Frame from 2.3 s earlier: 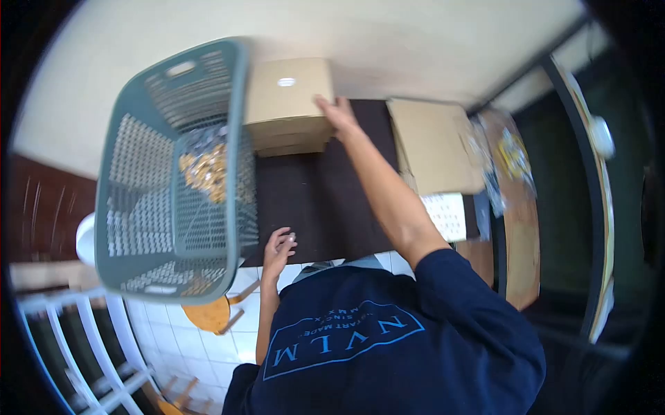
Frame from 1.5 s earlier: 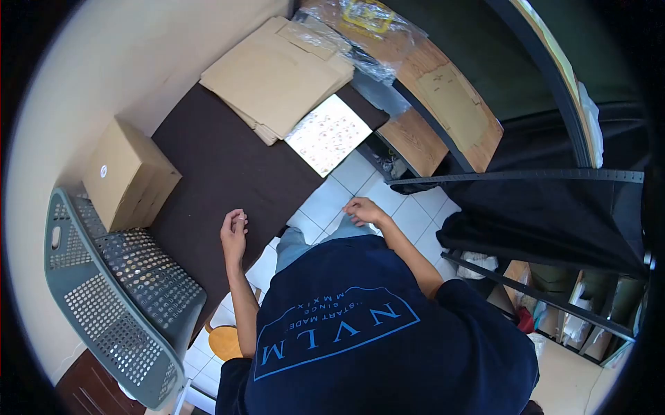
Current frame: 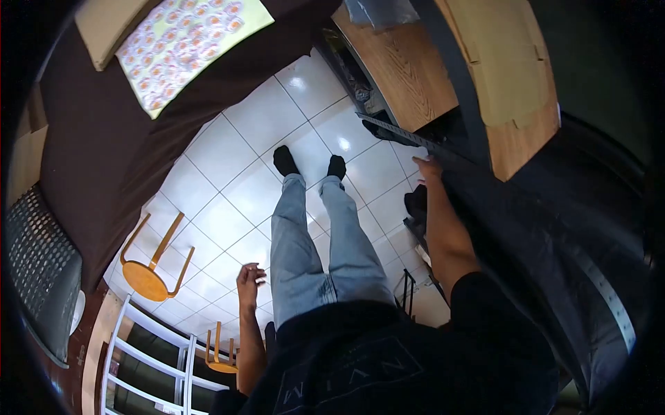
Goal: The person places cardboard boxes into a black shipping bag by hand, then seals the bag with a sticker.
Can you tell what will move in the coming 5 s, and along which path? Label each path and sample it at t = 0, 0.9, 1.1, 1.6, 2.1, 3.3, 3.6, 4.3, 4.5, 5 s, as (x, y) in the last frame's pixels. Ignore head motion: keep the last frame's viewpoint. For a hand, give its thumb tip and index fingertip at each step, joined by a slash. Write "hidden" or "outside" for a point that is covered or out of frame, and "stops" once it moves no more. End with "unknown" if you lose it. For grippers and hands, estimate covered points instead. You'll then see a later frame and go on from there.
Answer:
crumpled black plastic bag with round sticker: (391, 131) (392, 151) (378, 180) (337, 284) (348, 294) (414, 125) (428, 111) (435, 116) stops
left hand: (253, 266)/(258, 264) (301, 263)/(303, 261) (302, 255)/(304, 253) (258, 224)/(284, 221) (259, 209)/(284, 209) (372, 83)/(382, 84) (397, 79)/(398, 76) (285, 189)/(285, 185) (290, 196)/(291, 193) (315, 177)/(319, 173)
right hand: (413, 157)/(426, 156) (416, 165)/(422, 164) (404, 198)/(405, 196) (395, 399)/(394, 383) outside/(419, 414) (424, 178)/(425, 169) (425, 155)/(433, 145) (350, 188)/(351, 183) (337, 140)/(337, 142) (357, 92)/(357, 91)

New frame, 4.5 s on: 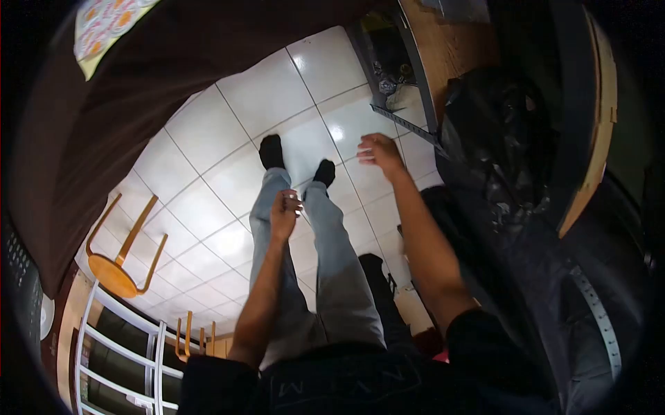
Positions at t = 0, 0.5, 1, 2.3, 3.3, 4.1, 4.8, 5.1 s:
yellow and clear LOCO pack of black bags: (388, 57) (388, 57) (388, 57) (378, 38) (379, 53) (375, 44) (363, 91) (345, 128)
left hand: (292, 201)/(294, 196) (327, 179)/(331, 175) (331, 174)/(335, 169) unknown
right hand: (364, 139)/(361, 140) (385, 83)/(382, 81) (391, 70)/(389, 75) (385, 52)/(385, 46) (388, 56)/(404, 64) (398, 44)/(402, 41) (385, 116)/(398, 108) (364, 144)/(372, 134)

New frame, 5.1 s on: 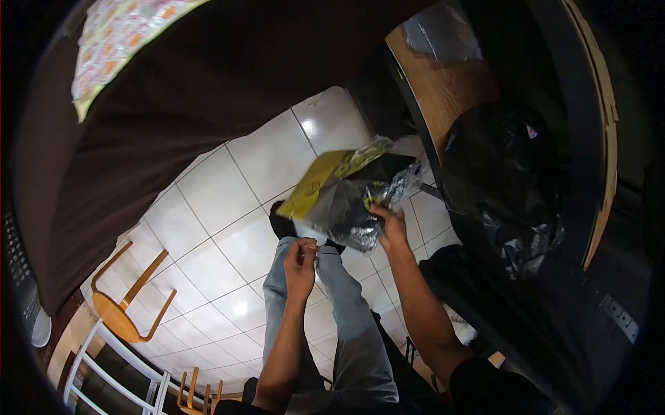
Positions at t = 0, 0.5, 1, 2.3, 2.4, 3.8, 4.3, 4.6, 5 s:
crumpled black plastic bag with round sticker: (504, 182) (504, 182) (504, 182) (504, 182) (518, 167) (494, 166) (503, 173) stops
yellow and clear LOCO pack of black bags: (351, 192) (354, 345) outside hidden hidden (37, 163) hidden hidden hidden
left hand: (312, 245)/(314, 243) (226, 299)/(228, 289) (141, 334)/(165, 306) unknown
right hand: (371, 207)/(379, 196) (404, 399)/(400, 365) unknown

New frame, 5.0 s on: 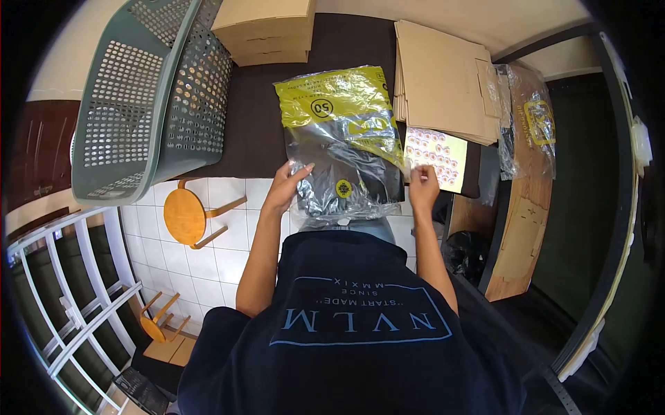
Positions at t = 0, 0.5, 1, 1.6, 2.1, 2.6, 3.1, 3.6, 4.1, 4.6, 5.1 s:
yellow and clear LOCO pack of black bags: (341, 143) (338, 147) (313, 123) (377, 66) (538, 138) (536, 142) (521, 136) stops
left hand: (312, 165)/(310, 161) (315, 152)/(316, 128) (346, 125)/(343, 68) outside (560, 65)/(549, 46) (561, 82)/(565, 80) (511, 118)/(510, 117) (514, 152)/(522, 141) (523, 146)/(521, 138) (532, 139)/(529, 137) (509, 130)/(505, 125)
right hand: (416, 171)/(418, 170) (402, 200)/(390, 197) (386, 165)/(368, 171) (466, 160)/(457, 149) (565, 235)/(568, 228) (561, 210)/(559, 207) (546, 174)/(552, 179) (545, 228)/(549, 232) (534, 231)/(542, 238) (547, 154)/(548, 156) (511, 151)/(521, 142)

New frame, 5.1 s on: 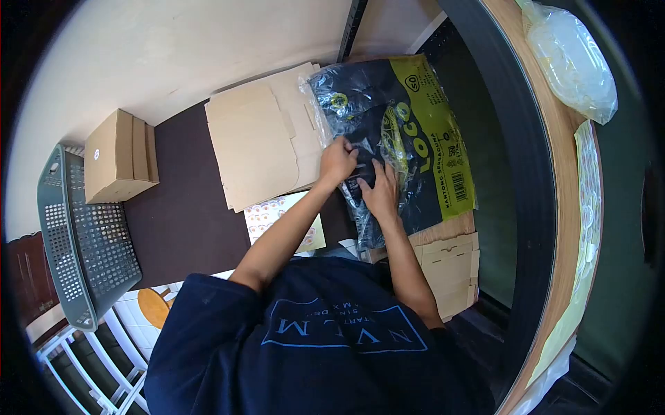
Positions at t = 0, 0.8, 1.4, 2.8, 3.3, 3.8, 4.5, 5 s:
yellow and clear LOCO pack of black bags: (393, 147) (393, 147) (393, 147) (393, 147) (395, 140) (405, 149) (416, 143) (405, 143)
smooth black plastic bag with handles: hidden hidden hidden (368, 150) (394, 150) (381, 147) (416, 232) (161, 140)
left hand: (355, 154)/(351, 149) (333, 160)/(336, 155) (338, 167)/(339, 160) (374, 162)/(368, 172) (383, 140)/(371, 156) (390, 103)/(387, 115) (424, 187)/(404, 197) unknown
right hand: (361, 181)/(375, 161) (349, 183)/(358, 170) (358, 174)/(360, 170) (391, 165)/(400, 155) (415, 163)/(432, 149) (378, 186)/(388, 178) (388, 182)/(420, 165) (415, 172)/(416, 162)

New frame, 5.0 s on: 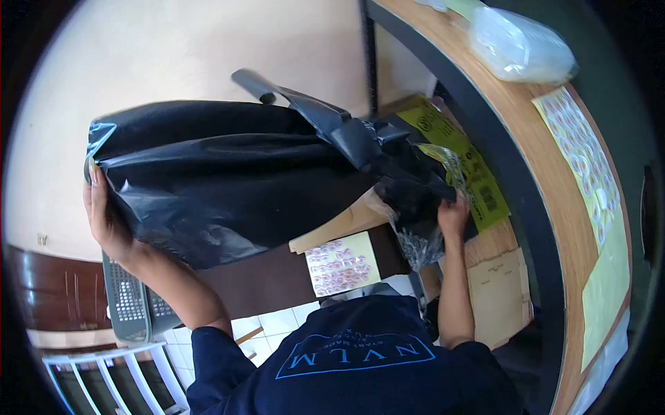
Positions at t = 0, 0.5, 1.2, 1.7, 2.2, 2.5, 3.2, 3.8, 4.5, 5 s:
yellow and clear LOCO pack of black bags: (436, 176) (420, 179) stops
smooth black plastic bag with handles: (244, 171) (215, 247) (256, 271) (290, 278) (279, 279) (264, 284) (209, 305) (239, 328) outside (246, 406)
left hand: (91, 182)/(91, 160) (143, 260)/(146, 252) (221, 285)/(224, 285) (217, 265)/(217, 266) (217, 268)/(216, 269) (222, 275)/(223, 273) (232, 321)/(234, 320) (177, 336)/(179, 331) outside outside
right hand: (446, 197)/(446, 189) (425, 205)/(424, 214) (285, 254)/(281, 246) (367, 252)/(374, 257) (376, 272)/(373, 272) (327, 283)/(328, 277) (256, 322)/(254, 305) (351, 306)/(359, 310) (268, 403)/(247, 392) (273, 399)/(265, 397)

